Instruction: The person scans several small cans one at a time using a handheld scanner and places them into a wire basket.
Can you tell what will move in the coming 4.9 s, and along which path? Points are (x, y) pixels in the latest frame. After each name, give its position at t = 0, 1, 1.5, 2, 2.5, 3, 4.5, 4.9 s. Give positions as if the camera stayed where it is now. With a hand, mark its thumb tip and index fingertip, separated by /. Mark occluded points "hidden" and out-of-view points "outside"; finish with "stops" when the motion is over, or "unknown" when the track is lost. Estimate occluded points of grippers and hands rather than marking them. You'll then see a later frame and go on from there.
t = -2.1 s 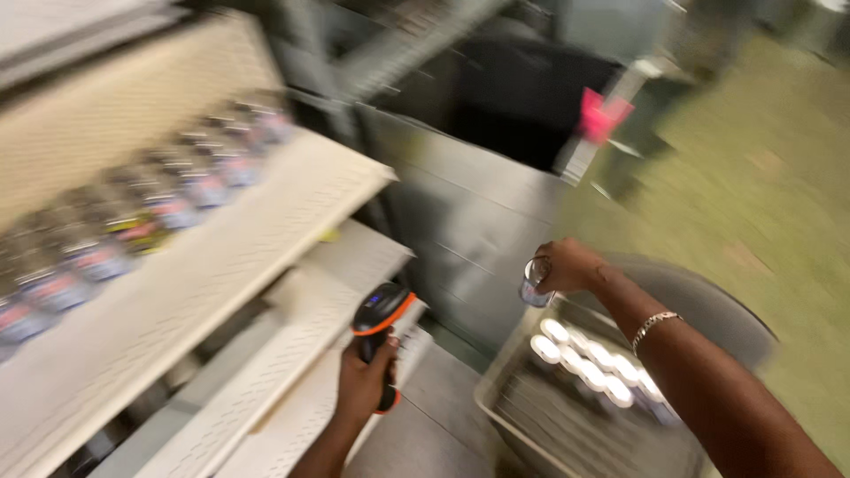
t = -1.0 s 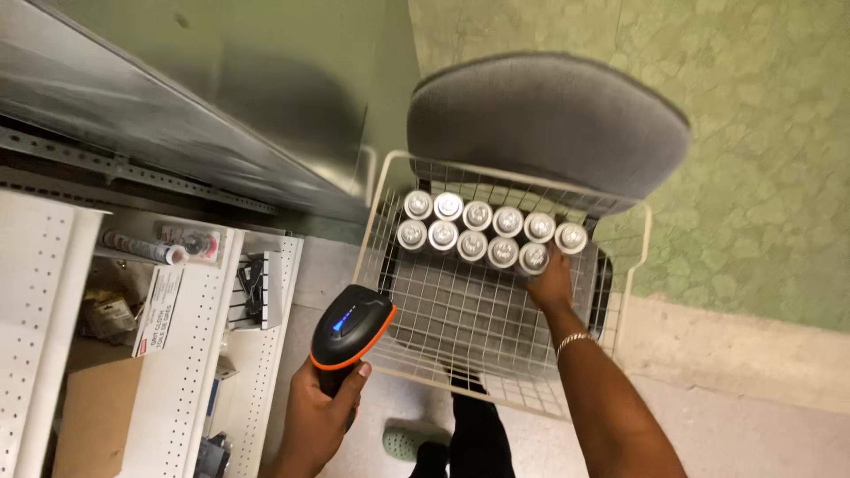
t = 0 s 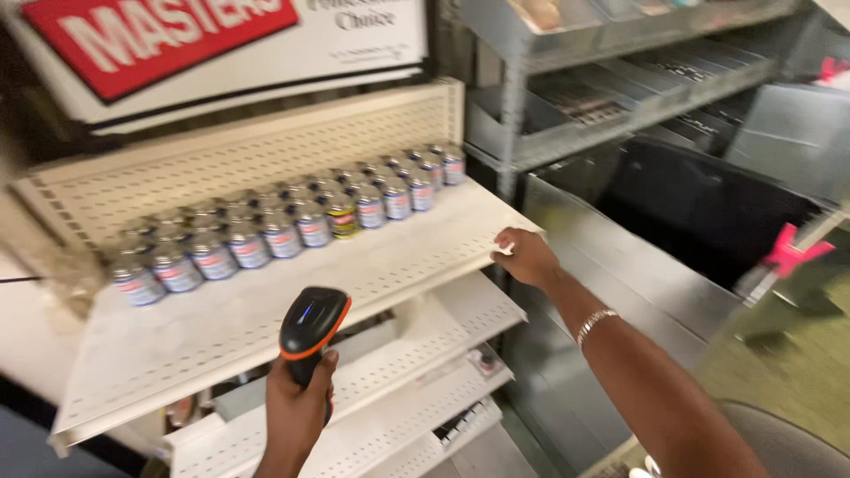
black and orange barcode scanner: (312, 329) (277, 313) (284, 309) (372, 336) (409, 336) (413, 329) outside outside
small blue and white can: (421, 190) (426, 186) (427, 174) (415, 229) (425, 261) (442, 257) outside outside
left hand: (331, 354)/(325, 373) (303, 328)/(295, 342) (311, 327)/(307, 341) (351, 372)/(351, 338) (379, 375)/(375, 352) (393, 374)/(393, 348) outside outside
right hand: (492, 253)/(496, 244) (414, 175)/(417, 174) (428, 167)/(428, 160) (403, 222)/(416, 215) (407, 259)/(418, 238) (427, 252)/(435, 233) outside outside

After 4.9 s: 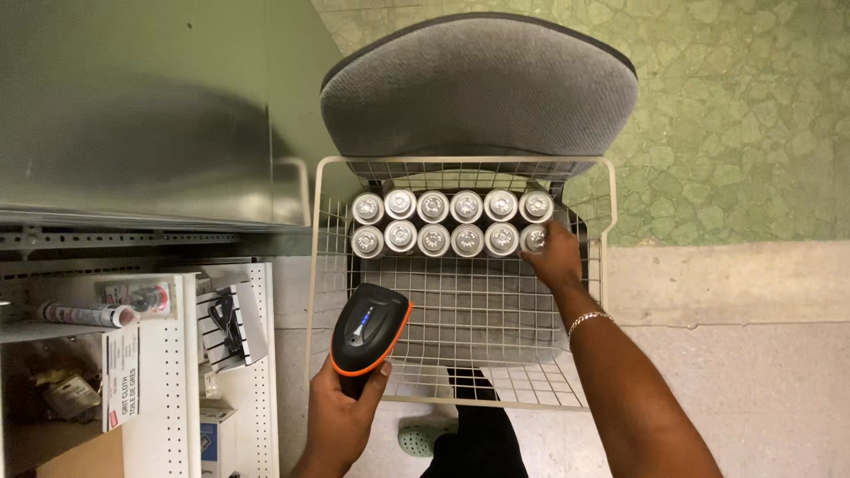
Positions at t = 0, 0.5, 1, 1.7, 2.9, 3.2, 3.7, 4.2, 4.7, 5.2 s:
black and orange barcode scanner: (368, 335) (308, 348) outside hidden hidden hidden outside hidden hidden outside
small blue and white can: outside outside outside outside hidden hidden hidden hidden outside (383, 261)
left hand: (388, 363)/(379, 348) (336, 383)/(325, 367) outside outside unknown
right hand: (518, 253)/(540, 226) (535, 265)/(562, 215) (270, 253)/(258, 218) outside unknown

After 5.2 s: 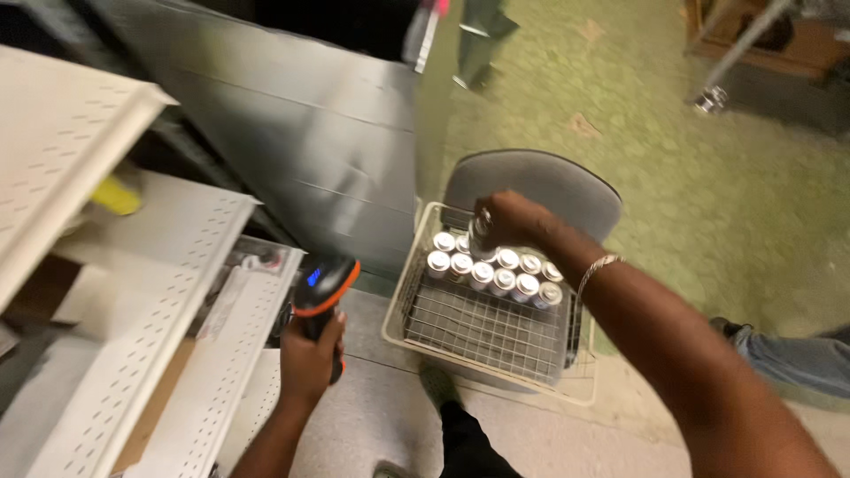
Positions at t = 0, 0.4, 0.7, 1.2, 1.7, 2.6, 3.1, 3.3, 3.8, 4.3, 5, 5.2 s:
black and orange barcode scanner: (323, 289) (355, 342) (346, 336) (329, 321) (139, 344) outside outside outside outside outside outside outside
small blue and white can: (483, 238) (460, 275) (431, 287) (431, 283) hidden hidden hidden hidden hidden hidden hidden hidden
left hand: (343, 312)/(339, 317) (368, 362)/(362, 372) (361, 355)/(358, 364) (341, 338)/(335, 350) (185, 350)/(196, 370) outside outside outside outside outside outside outside
right hand: (482, 252)/(474, 225) (453, 289)/(461, 262) (425, 302)/(433, 278) (418, 299)/(446, 266) (295, 238)/(294, 230) outside outside outside outside outside outside outside

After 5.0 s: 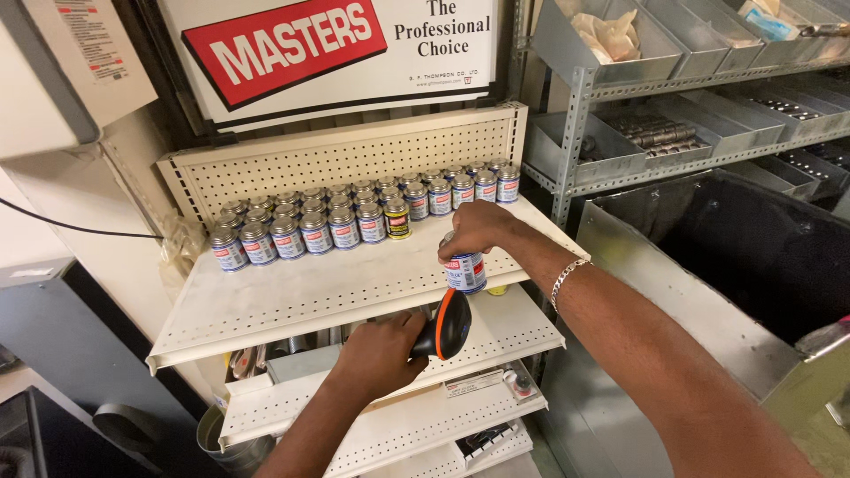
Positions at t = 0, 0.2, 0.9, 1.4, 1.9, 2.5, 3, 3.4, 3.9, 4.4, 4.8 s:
black and orange barcode scanner: (446, 327) (448, 311) (550, 380) (644, 464) (648, 442) (530, 299) (316, 304) (305, 290) (316, 278) (378, 295) (406, 316)
small blue and white can: (464, 267) (476, 266) outside outside outside hidden hidden hidden hidden hidden hidden
small yellow and black can: (397, 219) (397, 219) (397, 219) (397, 219) (397, 219) (397, 219) (397, 219) (401, 219) (409, 216) (416, 232) (420, 260)
left hand: (416, 357)/(418, 328) (437, 353)/(442, 319) (557, 410)/(548, 396) outside/(642, 474) (648, 467)/(644, 452) (539, 334)/(536, 321) (332, 324)/(326, 330) (321, 305)/(318, 314) (335, 293)/(333, 296) (357, 325)/(357, 303) (373, 347)/(387, 310)
right hand: (444, 263)/(467, 246) (461, 262)/(481, 251) outside outside outside (610, 382)/(622, 393) (443, 242)/(449, 232) (396, 221)/(394, 193) (402, 210)/(413, 204) (403, 220)/(419, 214) (407, 253)/(427, 240)

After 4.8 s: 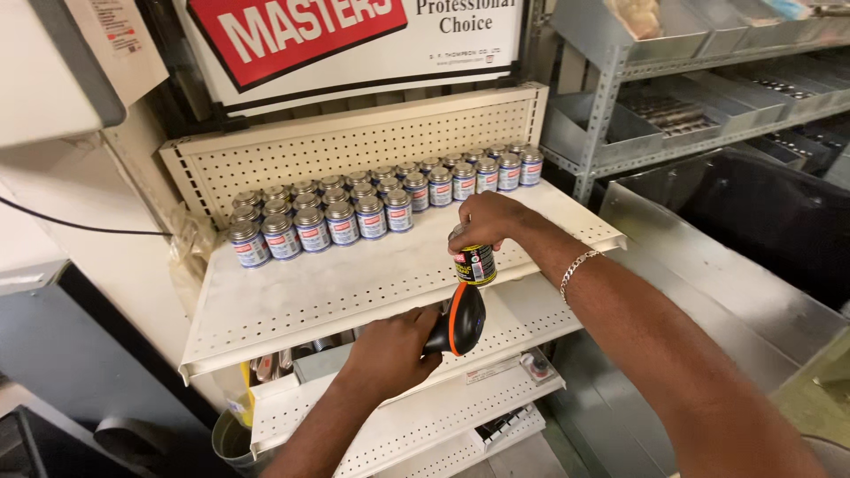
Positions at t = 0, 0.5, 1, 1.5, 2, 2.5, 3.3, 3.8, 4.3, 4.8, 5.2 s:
black and orange barcode scanner: (461, 320) (494, 319) (582, 319) (715, 425) (708, 466) (706, 392) (378, 297) (345, 280) (350, 272) (430, 294) (487, 331)
small yellow and black can: (474, 259) (517, 263) (652, 354) outside outside hidden hidden hidden hidden hidden hidden
small blue and white can: (398, 211) (398, 211) (398, 211) (398, 211) (398, 211) (398, 211) (398, 211) (396, 206) (404, 205) (457, 229) (509, 270)
left hand: (429, 356)/(439, 314) (466, 357)/(467, 325) (593, 348)/(583, 345) (717, 453)/(700, 432) outside/(702, 473) (712, 424)/(702, 407) (395, 319)/(391, 320) (363, 297)/(359, 297) (367, 290)/(362, 291) (411, 330)/(407, 303) (462, 364)/(457, 338)
right hand: (454, 251)/(472, 237) (500, 257)/(518, 240) (636, 363)/(642, 341) outside outside outside (445, 227)/(451, 215) (388, 209)/(391, 196) (400, 200)/(410, 195) (439, 220)/(467, 211) (482, 262)/(511, 248)

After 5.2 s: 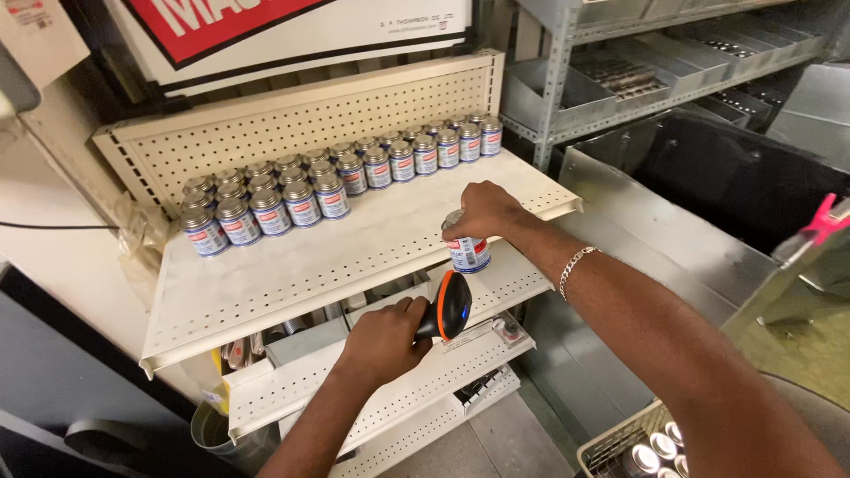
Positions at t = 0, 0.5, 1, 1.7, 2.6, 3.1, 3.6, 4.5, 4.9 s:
black and orange barcode scanner: (448, 307) (511, 291) (602, 379) (624, 418) (424, 269) (262, 301) (233, 289) (281, 271) (407, 302)
small blue and white can: (466, 246) (580, 283) outside outside hidden hidden hidden hidden hidden
small blue and white can: (331, 198) (331, 198) (331, 198) (331, 198) (331, 198) (331, 198) (328, 199) (386, 191) (428, 231)
left hand: (425, 341)/(419, 316) (521, 328)/(514, 325) (614, 402)/(606, 421) (632, 441)/(620, 450) (441, 287)/(441, 303) (291, 317)/(296, 337) (264, 300)/(260, 316) (304, 288)/(300, 288) (387, 341)/(386, 316)
right hand: (440, 239)/(469, 223) (554, 282)/(586, 277) outside outside (550, 255)/(556, 255) (378, 207)/(384, 203) (326, 191)/(327, 184) (385, 163)/(373, 178) (413, 211)/(410, 211)

